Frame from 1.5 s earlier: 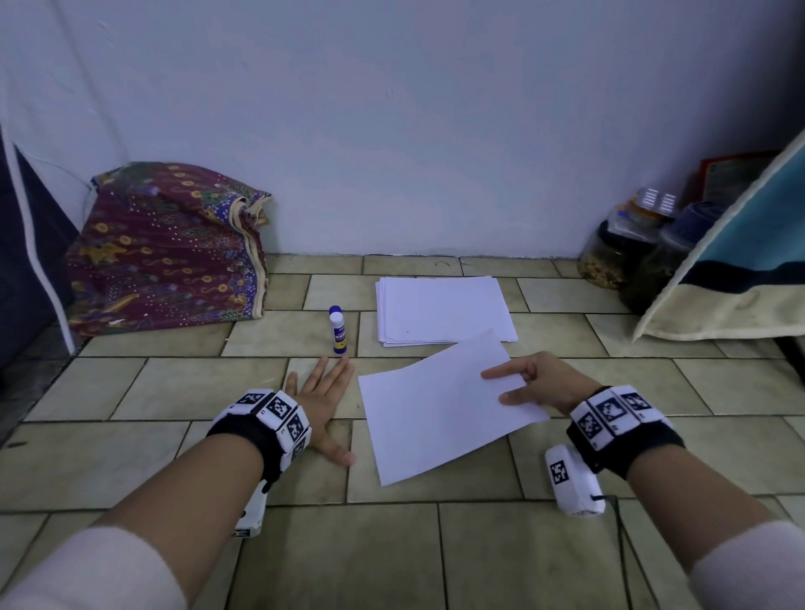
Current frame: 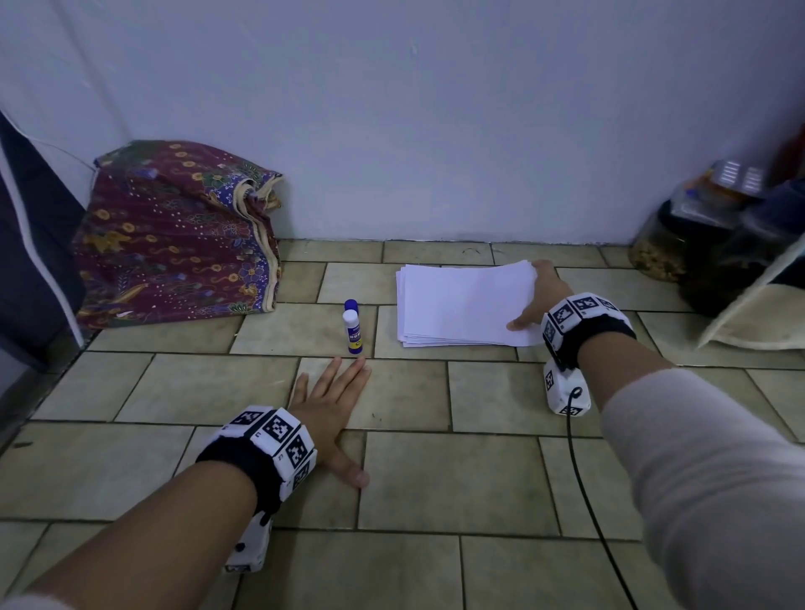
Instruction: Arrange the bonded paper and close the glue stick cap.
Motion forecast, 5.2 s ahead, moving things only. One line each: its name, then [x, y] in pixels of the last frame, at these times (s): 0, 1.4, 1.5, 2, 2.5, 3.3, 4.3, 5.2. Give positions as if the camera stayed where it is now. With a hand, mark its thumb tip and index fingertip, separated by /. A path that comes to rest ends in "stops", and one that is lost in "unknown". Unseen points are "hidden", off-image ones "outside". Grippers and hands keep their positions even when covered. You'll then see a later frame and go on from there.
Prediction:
stack of white paper: [465, 306] [464, 303] [464, 304] [487, 336] [480, 390] [455, 394] [460, 394] [449, 368]
left hand: [370, 488]/[370, 365] [369, 488]/[370, 365] [368, 488]/[370, 365] [372, 494]/[367, 366] [410, 452]/[389, 371] [416, 461]/[381, 362] [409, 457]/[379, 364] [378, 393]/[394, 378]
right hand: [508, 324]/[538, 267] [508, 326]/[507, 298] [508, 329]/[505, 305] [532, 366]/[525, 337] [533, 418]/[522, 373] [504, 424]/[497, 377] [515, 412]/[511, 355] [510, 393]/[517, 397]

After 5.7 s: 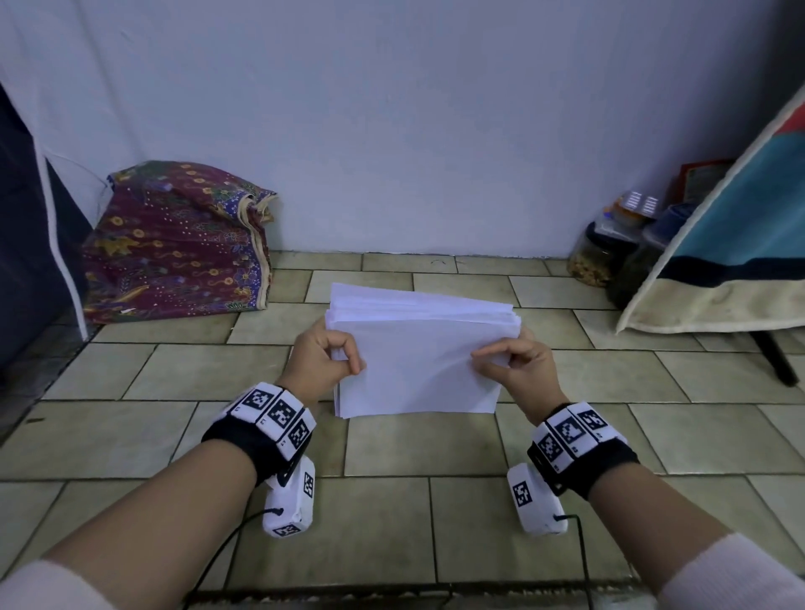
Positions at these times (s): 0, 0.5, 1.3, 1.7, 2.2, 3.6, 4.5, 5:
stack of white paper: [421, 352] [422, 363] [419, 367] [415, 363] [417, 362] [407, 406] stops
left hand: [366, 367]/[358, 370] [366, 379]/[369, 373] [352, 382]/[367, 387] [345, 394]/[359, 403] [335, 383]/[356, 395] [331, 429]/[351, 410] [359, 417]/[342, 417] [371, 427]/[364, 372]
right hand: [473, 368]/[477, 357] [466, 375]/[468, 370] [468, 376]/[467, 373] [466, 397]/[455, 390] [471, 392]/[459, 392] [462, 425]/[442, 401] [459, 419]/[437, 402] [453, 409]/[436, 394]

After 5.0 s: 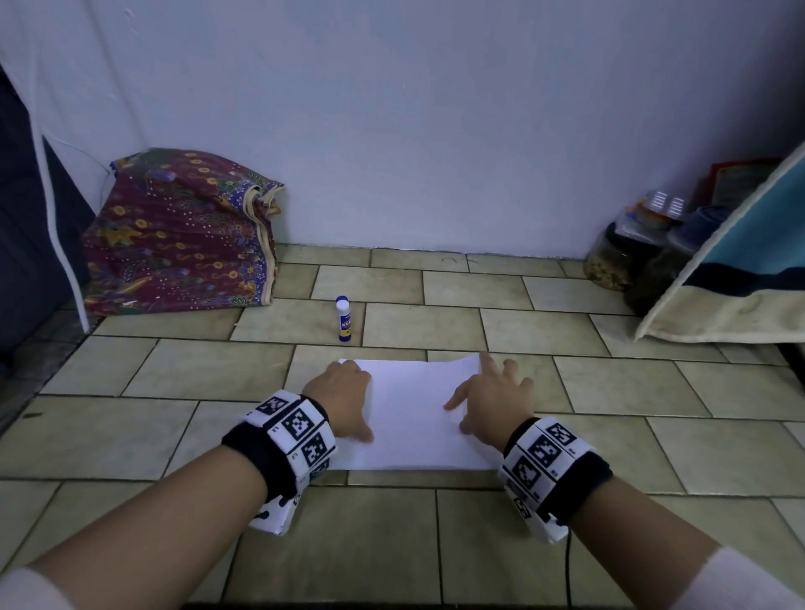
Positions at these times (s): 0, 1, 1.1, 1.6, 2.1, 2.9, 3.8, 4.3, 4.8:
glue stick: [345, 322] [345, 322] [345, 322] [347, 301] [372, 274] [371, 271] [333, 266] [329, 262] [354, 258]
blue glue stick cap: [342, 299] [342, 299] [342, 299] [342, 299] [342, 299] [342, 299] [342, 299] [361, 276] [384, 250]
left hand: [376, 433]/[370, 375] [358, 339]/[347, 335] [351, 317]/[327, 297] [354, 304]/[344, 305] [376, 278]/[363, 251] [377, 271]/[361, 250] [330, 267]/[343, 260] [334, 272]/[343, 261] [361, 269]/[370, 254]
right hand: [462, 418]/[445, 400] [372, 430]/[405, 365] [372, 430]/[405, 366] [373, 433]/[408, 373] [399, 301]/[389, 320] [390, 288]/[410, 280] [372, 325]/[347, 298] [358, 308]/[361, 310] [390, 262]/[382, 247]

